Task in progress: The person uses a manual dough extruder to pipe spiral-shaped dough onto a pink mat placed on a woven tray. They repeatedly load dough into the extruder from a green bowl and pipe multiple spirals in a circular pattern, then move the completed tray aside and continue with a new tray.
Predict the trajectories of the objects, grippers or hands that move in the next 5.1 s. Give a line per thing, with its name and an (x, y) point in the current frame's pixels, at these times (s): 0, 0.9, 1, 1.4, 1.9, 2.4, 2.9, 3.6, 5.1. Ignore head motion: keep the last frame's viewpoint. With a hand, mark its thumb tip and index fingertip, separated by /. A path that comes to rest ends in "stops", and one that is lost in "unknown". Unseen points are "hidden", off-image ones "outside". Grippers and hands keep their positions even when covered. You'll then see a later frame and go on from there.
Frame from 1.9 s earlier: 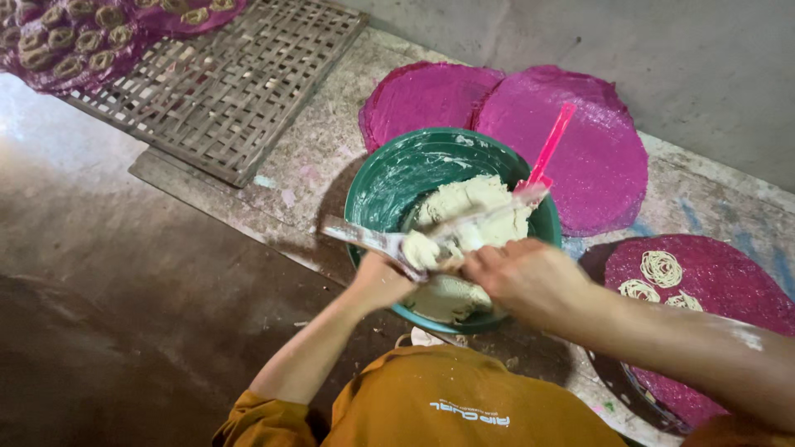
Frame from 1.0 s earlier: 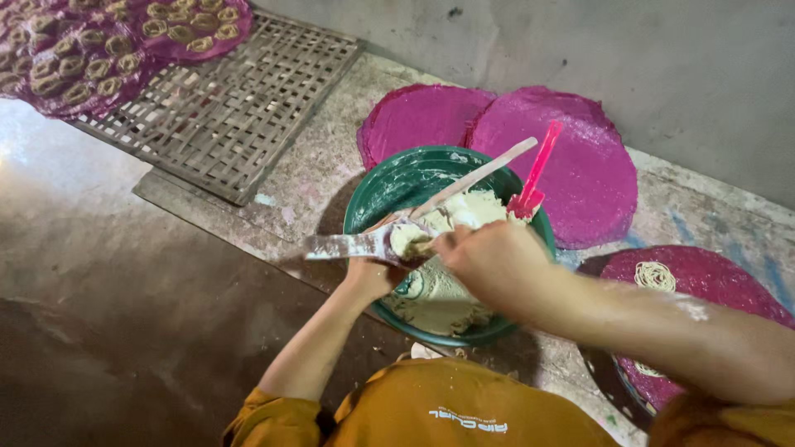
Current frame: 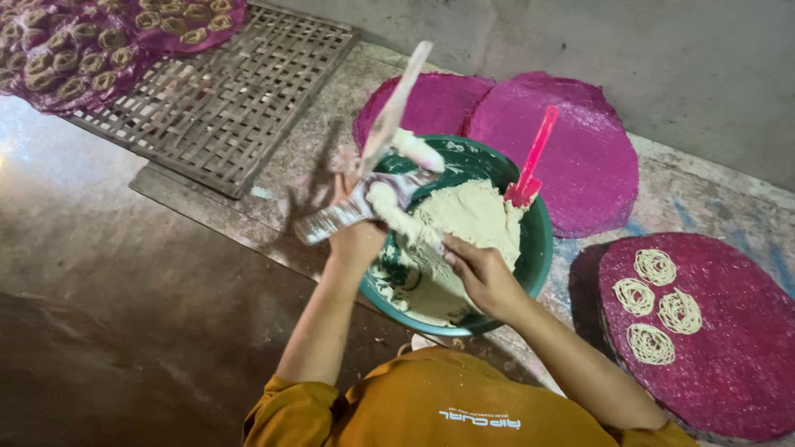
wooden dough extruder: (383, 186) (706, 381) (733, 405) (741, 365) outside outside (772, 345) (753, 323) outside
dough-covered knife: (422, 238) (446, 268) stops
dark pink mat with dough spirals: (698, 329) (698, 329) (698, 329) (698, 329) (658, 319) (698, 318) (733, 315) stops
round woven tray: hidden hidden hidden hidden (670, 325) (706, 322) (726, 319) stops
left hand: (392, 196)/(366, 165) (672, 381)/(672, 351) (716, 412)/(731, 386) (728, 388)/(723, 352) (583, 330)/(571, 296) (648, 248)/(652, 229) (702, 259)/(722, 246) (678, 230)/(692, 232) (754, 264)/(789, 284)
right hand: (449, 258)/(439, 231) (788, 444)/outside outside outside/(738, 414) outside outside/(769, 395) outside/(772, 423) outside/(771, 407) outside

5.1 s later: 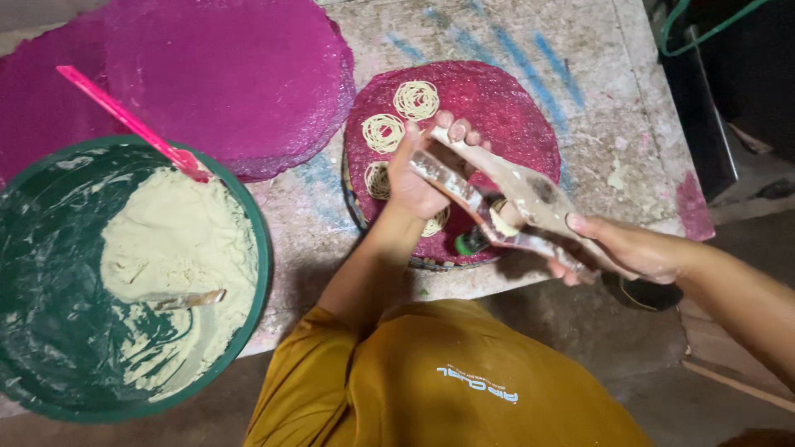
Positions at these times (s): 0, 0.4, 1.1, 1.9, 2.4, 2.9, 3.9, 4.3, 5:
wooden dough extruder: (519, 209) (513, 201) (521, 174) (537, 164) (487, 139) (492, 137) (556, 110) (554, 160) (554, 161)
left hand: (407, 125)/(444, 126) (418, 125)/(433, 140) (430, 98)/(450, 107) (456, 147)/(466, 129) (390, 63)/(415, 88) (392, 59)/(416, 83) (474, 142)/(470, 108) (458, 76)/(480, 107) (461, 87)/(482, 109)
right hand: (572, 217)/(550, 259) (559, 219)/(565, 260) (568, 199)/(566, 224) (578, 193)/(561, 223) (531, 156)/(535, 192) (532, 146)/(541, 187) (589, 141)/(584, 173) (599, 179)/(591, 202) (595, 176)/(590, 190)

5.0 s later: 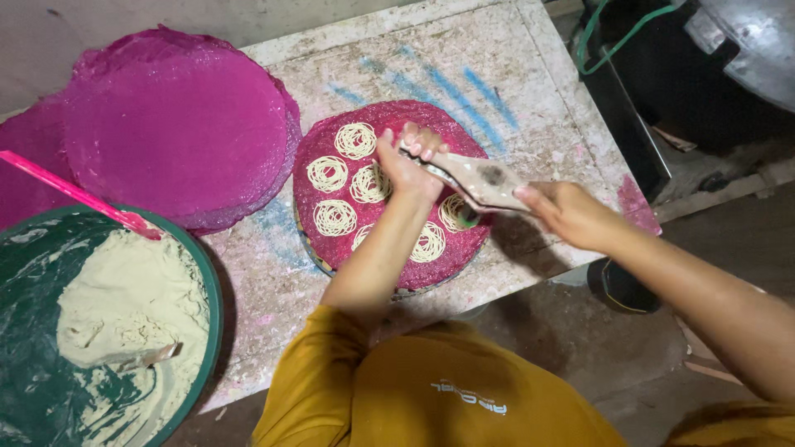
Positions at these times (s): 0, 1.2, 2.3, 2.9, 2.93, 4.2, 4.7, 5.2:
wooden dough extruder: (482, 181) (388, 225) (11, 398) outside outside outside outside (11, 431)
dough-covered knife: (143, 358) (143, 358) (143, 358) hidden hidden hidden (145, 364) (96, 368)
lump of pale dough: (134, 310) (134, 310) (134, 310) (134, 310) (134, 310) (156, 301) (122, 319) (136, 317)
left hand: (388, 125)/(408, 143) (408, 231)/(413, 198) (72, 429)/(112, 425) (3, 439)/outside (4, 439)/outside (20, 435)/outside outside (40, 432)/outside
right hand: (519, 191)/(523, 204) (463, 255)/(470, 214) outside (136, 351)/(133, 340) (134, 354)/(126, 344) (205, 369)/(173, 351) (170, 358)/(154, 355) (108, 374)/(109, 351)

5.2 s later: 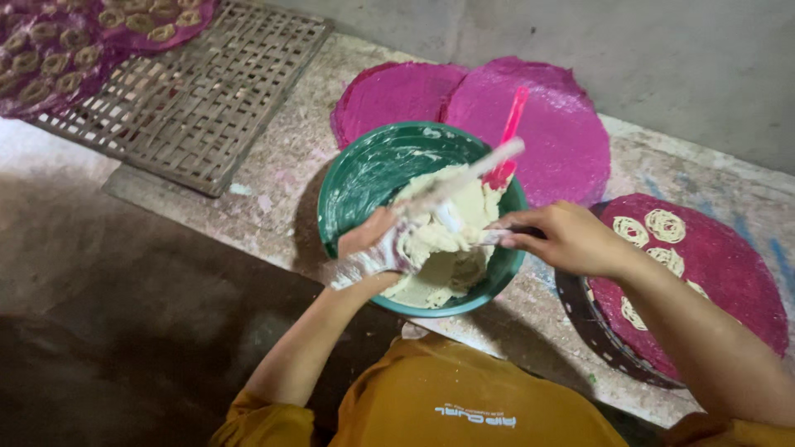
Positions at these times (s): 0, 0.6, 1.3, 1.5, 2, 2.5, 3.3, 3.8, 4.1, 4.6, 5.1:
wooden dough extruder: (404, 233) (406, 211) (384, 199) (425, 227) (405, 229) (367, 197) (614, 278) (718, 362) (718, 328) outside outside
dough-covered knife: (482, 237) (424, 198) (454, 243) (462, 234) (442, 239) (430, 207) (445, 267) stops
dark pink mat with dough spirals: (686, 288) (686, 288) (686, 288) (686, 288) (686, 288) (686, 288) (686, 288) (686, 288) (686, 288) (678, 287) (665, 276)
round woven tray: (677, 300) (677, 300) (677, 300) (677, 300) (677, 300) (677, 300) (677, 300) (677, 300) (676, 297) (675, 292) (661, 277)
left hand: (413, 247)/(410, 205) (419, 226)/(405, 194) (398, 209)/(372, 164) (427, 232)/(422, 193) (418, 246)/(416, 210) (389, 208)/(375, 179) (562, 323)/(572, 308) (683, 380)/(705, 360) (686, 349)/(688, 308) (606, 315)/(588, 269) (589, 275)/(571, 250)
right hand: (498, 246)/(491, 234) (481, 243)/(466, 217) (476, 255)/(465, 238) (471, 244)/(466, 242) (505, 254)/(482, 231) (468, 231)/(460, 209) (733, 257)/(666, 206) (777, 409)/outside outside/(728, 348) outside outside

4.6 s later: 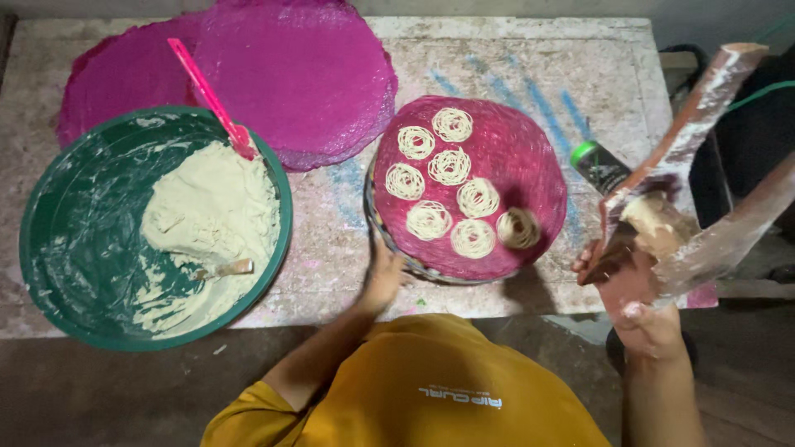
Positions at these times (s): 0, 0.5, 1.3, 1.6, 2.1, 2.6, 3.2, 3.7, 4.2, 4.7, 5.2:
wooden dough extruder: (658, 217) (621, 224) (508, 229) (528, 197) (513, 192) (517, 179) (524, 168) (479, 216) (453, 205) (459, 193) (465, 176)
left hand: (406, 245)/(377, 206) (383, 211)/(366, 189) (432, 157)/(471, 113) (445, 144)/(458, 123) (431, 121)/(442, 125) (437, 109)/(448, 111) (468, 183)/(464, 169) (387, 141)/(416, 135) (355, 147)/(373, 159) (362, 141)/(381, 149) (405, 173)/(427, 181)
right hand: (626, 311)/(615, 236) (607, 305)/(588, 251) (572, 247)/(518, 272) (582, 211)/(550, 247) (561, 205)/(557, 254) (563, 197)/(563, 243) (562, 192)/(553, 219) (535, 219)/(511, 248) (498, 207)/(514, 252) (501, 199)/(522, 241) (502, 189)/(505, 213)

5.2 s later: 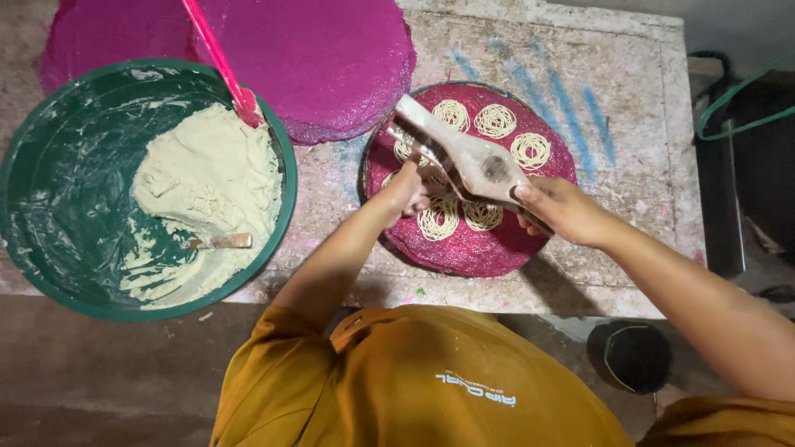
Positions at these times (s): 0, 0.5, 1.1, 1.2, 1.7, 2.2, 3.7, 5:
wooden dough extruder: (482, 168) (512, 207) (512, 232) (517, 222) (519, 213) (521, 205) (565, 211) (612, 248)
left hand: (418, 157)/(438, 167) (424, 166)/(451, 145) (422, 150)/(439, 172) (428, 141)/(445, 164) (434, 132)/(450, 153) (458, 188)/(475, 215) (491, 133)/(503, 154) (376, 183)/(383, 159)
right hand: (521, 186)/(518, 210) (556, 223)/(538, 262) (555, 249)/(559, 289) (557, 240)/(562, 274) (558, 233)/(558, 260) (556, 234)/(549, 249) (602, 231)/(602, 252) (606, 277)/(631, 292)

